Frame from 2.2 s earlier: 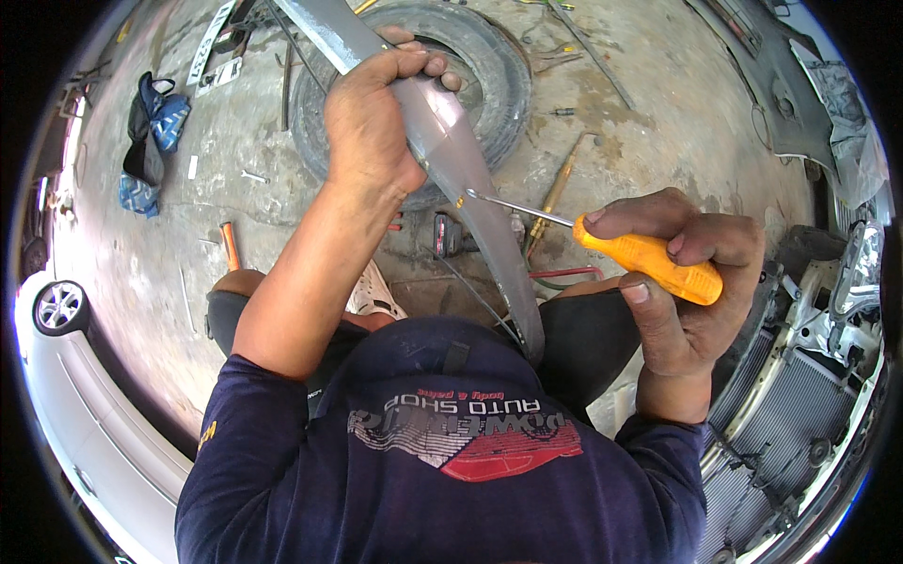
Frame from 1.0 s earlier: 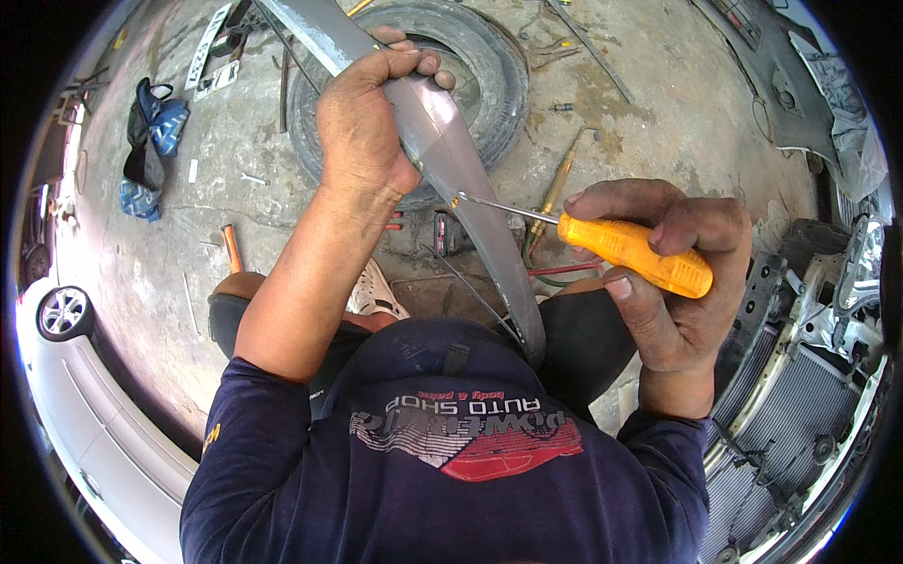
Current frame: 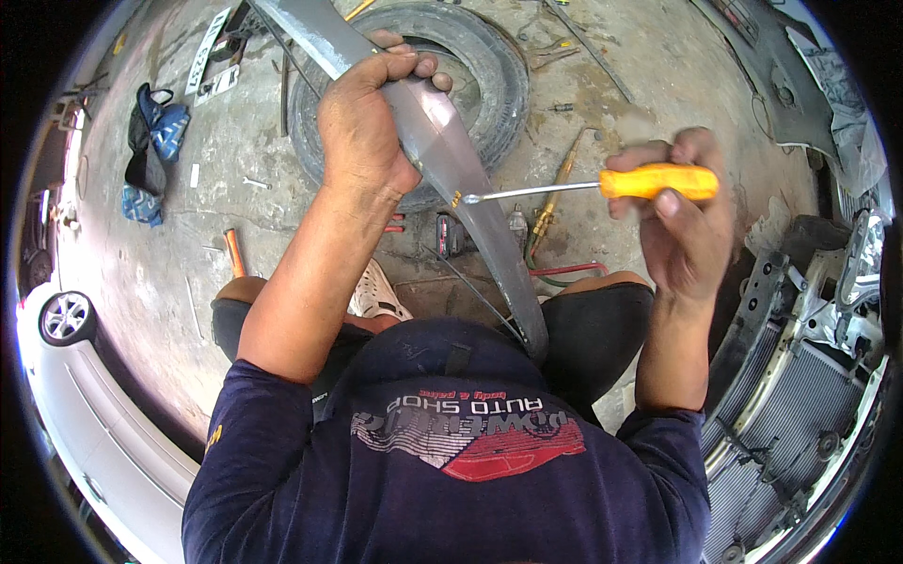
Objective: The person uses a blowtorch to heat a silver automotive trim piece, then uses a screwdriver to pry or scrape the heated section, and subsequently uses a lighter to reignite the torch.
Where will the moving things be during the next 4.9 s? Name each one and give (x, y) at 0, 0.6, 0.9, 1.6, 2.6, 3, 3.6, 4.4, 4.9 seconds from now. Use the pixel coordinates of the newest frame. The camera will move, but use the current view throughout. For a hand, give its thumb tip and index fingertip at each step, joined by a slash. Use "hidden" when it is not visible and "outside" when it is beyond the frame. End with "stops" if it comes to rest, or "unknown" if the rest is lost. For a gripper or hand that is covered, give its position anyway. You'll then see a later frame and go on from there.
yellow-handled screwdriver: (618, 183) (576, 160) (569, 155) (559, 159) (556, 160) (569, 155) (569, 155) (574, 165) (572, 163)
right hand: (664, 189)/(676, 152) (617, 152)/(615, 128) (608, 148)/(607, 124) (597, 150)/(588, 133) (593, 151)/(588, 132) (608, 148)/(600, 132) (605, 145)/(597, 129) (615, 158)/(610, 133) (616, 157)/(611, 132)

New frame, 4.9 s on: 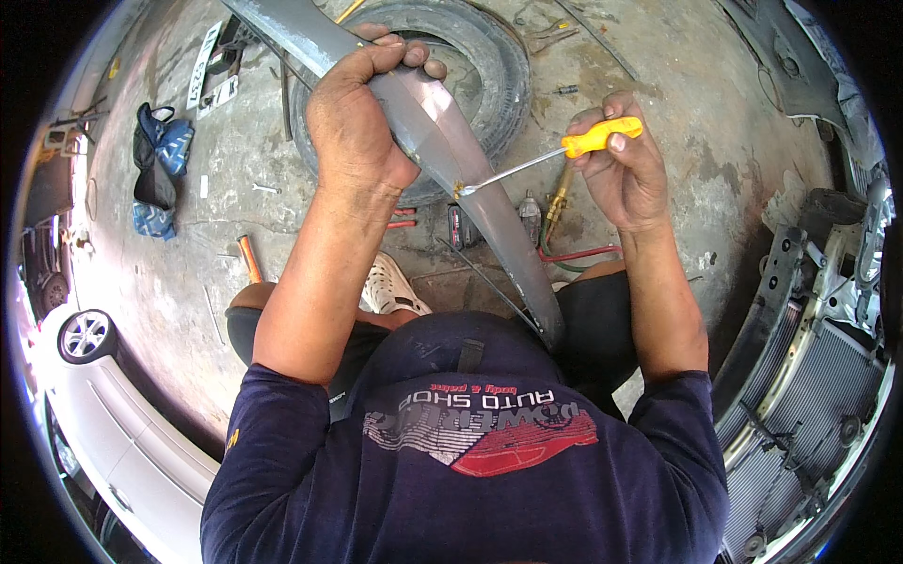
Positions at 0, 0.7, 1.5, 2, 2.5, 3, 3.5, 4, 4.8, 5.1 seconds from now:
silver automotive trim piece: (408, 100) (414, 100) (416, 97) stops
yellow-handled screwdriver: (576, 144) (592, 153) (593, 150) (595, 149) (599, 151) (603, 157) (604, 188) (597, 182) (591, 188) (614, 175)
right hand: (620, 134)/(614, 109) (632, 144)/(636, 113) (634, 144)/(643, 109) (638, 143)/(649, 107) (639, 145)/(653, 111) (648, 155)/(661, 114) (629, 201)/(683, 151) (622, 187)/(673, 142) (613, 194)/(668, 146) (657, 174)/(691, 127)

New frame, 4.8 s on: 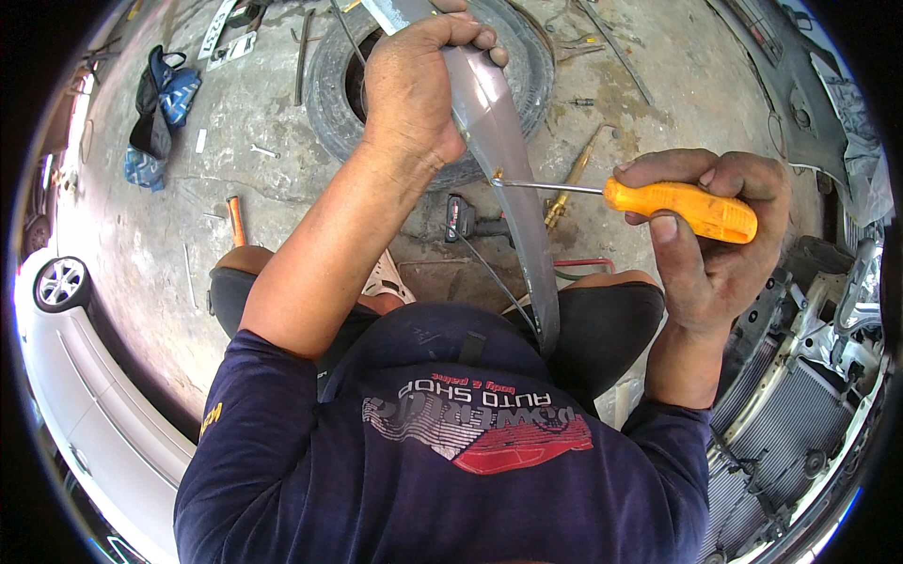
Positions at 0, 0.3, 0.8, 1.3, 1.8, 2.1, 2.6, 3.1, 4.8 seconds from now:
silver automotive trim piece: (476, 79) (472, 79) (475, 79) (478, 78) (479, 77) (480, 77) (479, 78) (476, 78) (390, 14)
yellow-handled screwdriver: (638, 199) (657, 191) (635, 166) (636, 158) (641, 152) (633, 155) (637, 158) (635, 155) (532, 170)
right hand: (658, 209)/(711, 176) (698, 198)/(728, 164) (676, 164)/(695, 133) (679, 153)/(694, 125) (682, 144)/(692, 120) (676, 148)/(687, 125) (680, 165)/(692, 132) (675, 153)/(676, 124) (488, 197)/(512, 146)

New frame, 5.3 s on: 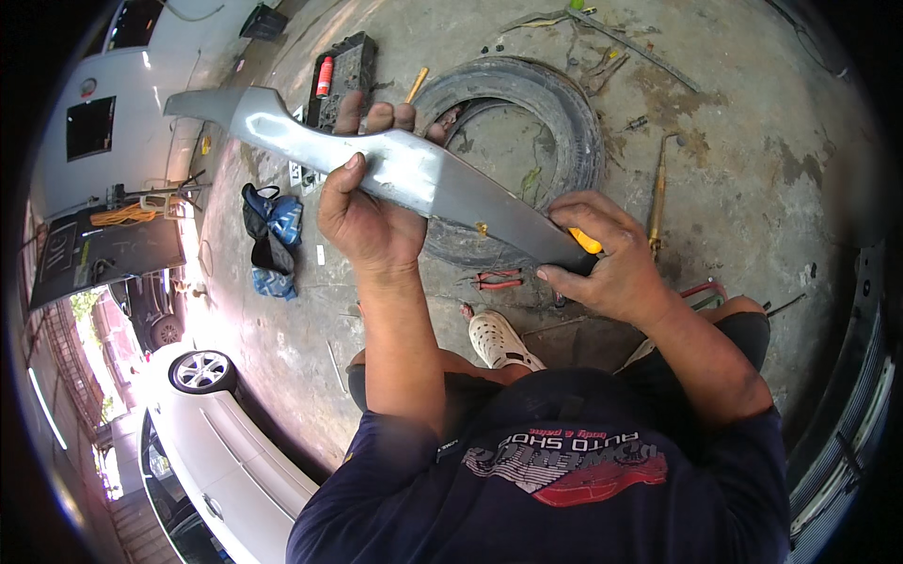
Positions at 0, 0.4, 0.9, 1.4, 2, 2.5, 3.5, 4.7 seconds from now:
silver automotive trim piece: (378, 165) (414, 162) (469, 173) (481, 193) (479, 198) (463, 210) stops
yellow-handled screwdriver: (584, 240) (607, 208) (700, 154) (677, 160) (665, 159) (598, 219) (604, 268) (579, 258)
left hand: (360, 165)/(362, 98) (375, 150)/(388, 134) (436, 177)/(441, 170) (456, 198)/(462, 192) (465, 207)/(483, 208) (244, 492)/(244, 461) (455, 281)/(456, 274) (583, 316)/(593, 306)
right hand: (552, 270)/(559, 222) (587, 237)/(589, 199) (677, 141)/(691, 131) (670, 150)/(681, 143) (670, 152)/(664, 142) (632, 208)/(622, 204) (618, 284)/(627, 267) (655, 232)/(655, 231)

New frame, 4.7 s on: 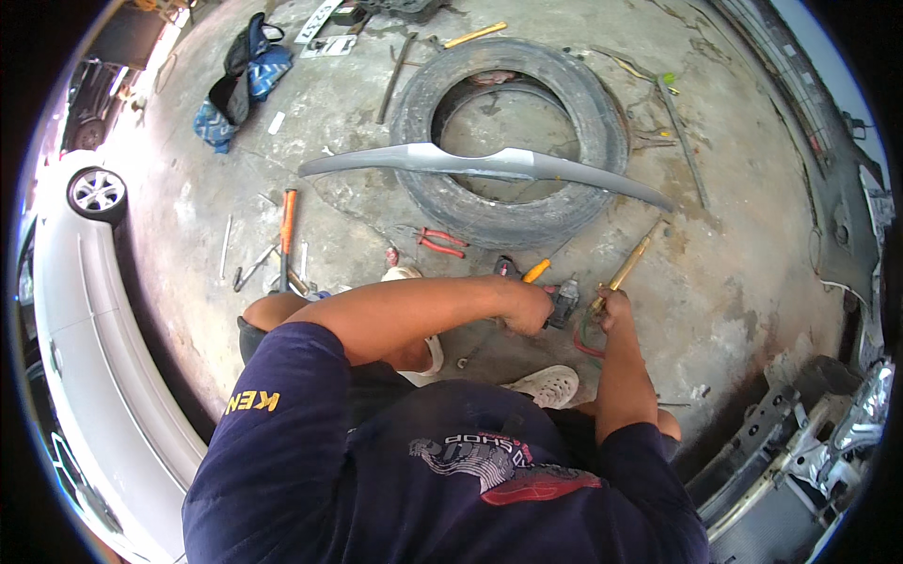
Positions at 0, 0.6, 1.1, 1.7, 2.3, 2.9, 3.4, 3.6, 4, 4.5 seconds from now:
yellow-handled screwdriver: (538, 271) (538, 271) (538, 271) (538, 271) (538, 271) (538, 271) (538, 271) (544, 269) (553, 267) (537, 233)
brass blowtorch: (631, 259) (745, 275) (600, 237) (598, 242) (646, 231) (632, 235) (661, 228) (683, 224) (679, 222) (673, 212)
green lighter: hidden (613, 228) (510, 110) (521, 101) (551, 189) (536, 125) (566, 182) (565, 283) (558, 286) (546, 292)
left hand: (524, 325)/(533, 319) (602, 240)/(610, 228) (502, 84)/(532, 98) (503, 72)/(534, 87) (544, 145)/(564, 182) (516, 96)/(548, 114) (575, 165)/(576, 187) (564, 288)/(559, 275) (544, 293)/(546, 285) (530, 300)/(550, 279)
right hand: (608, 288)/(608, 288) (697, 302)/(706, 300) (566, 320)/(576, 302) (561, 319)/(572, 302) (592, 298)/(601, 285) (581, 310)/(586, 295) (595, 301)/(600, 287) (622, 295)/(629, 259) (659, 302)/(662, 301) (617, 306)/(635, 298)

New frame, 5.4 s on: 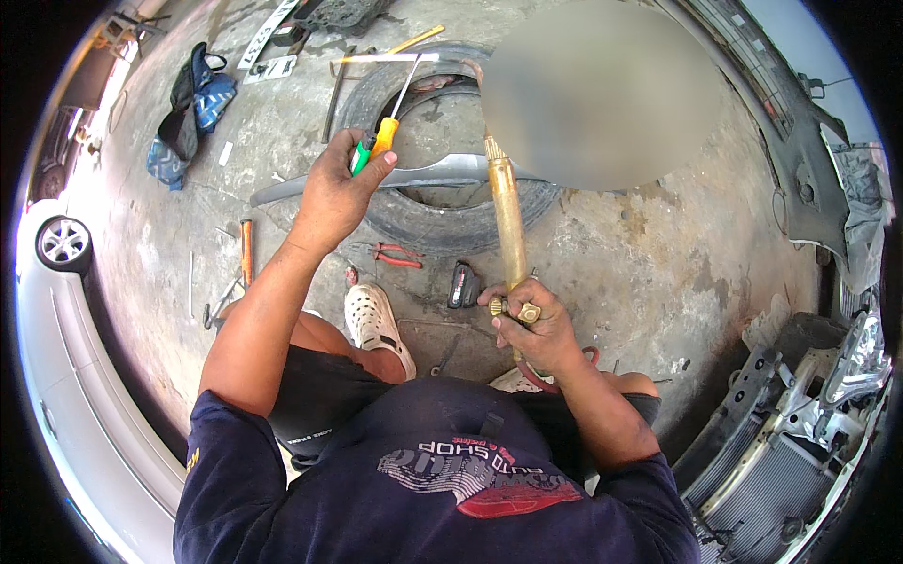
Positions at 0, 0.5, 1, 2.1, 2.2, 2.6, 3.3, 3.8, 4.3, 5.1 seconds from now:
yellow-handled screwdriver: (388, 128) (384, 132) (387, 133) (387, 133) (388, 133) (390, 131) (414, 184) (429, 196) (421, 185) (419, 185)
brass blowtorch: (508, 219) (504, 224) (507, 223) (508, 219) (508, 220) (509, 221) (566, 196) (578, 214) (584, 227) (585, 228)
green lighter: (361, 157) (361, 159) (364, 157) (363, 159) (364, 159) (366, 157) (391, 190) (409, 199) (401, 189) (399, 187)
left hand: (391, 158)/(368, 153) (387, 166)/(361, 147) (388, 168)/(362, 146) (388, 167)/(363, 148) (388, 167)/(363, 148) (390, 166)/(364, 148) (406, 206)/(392, 181) (422, 213)/(412, 188) (412, 201)/(403, 180) (412, 199)/(404, 180)
right hand: (495, 321)/(510, 310) (494, 323)/(509, 313) (496, 324)/(511, 314) (498, 324)/(512, 316) (499, 324)/(512, 315) (499, 324)/(513, 316) (533, 298)/(553, 290) (543, 284)/(565, 276) (549, 283)/(570, 278) (550, 284)/(569, 278)

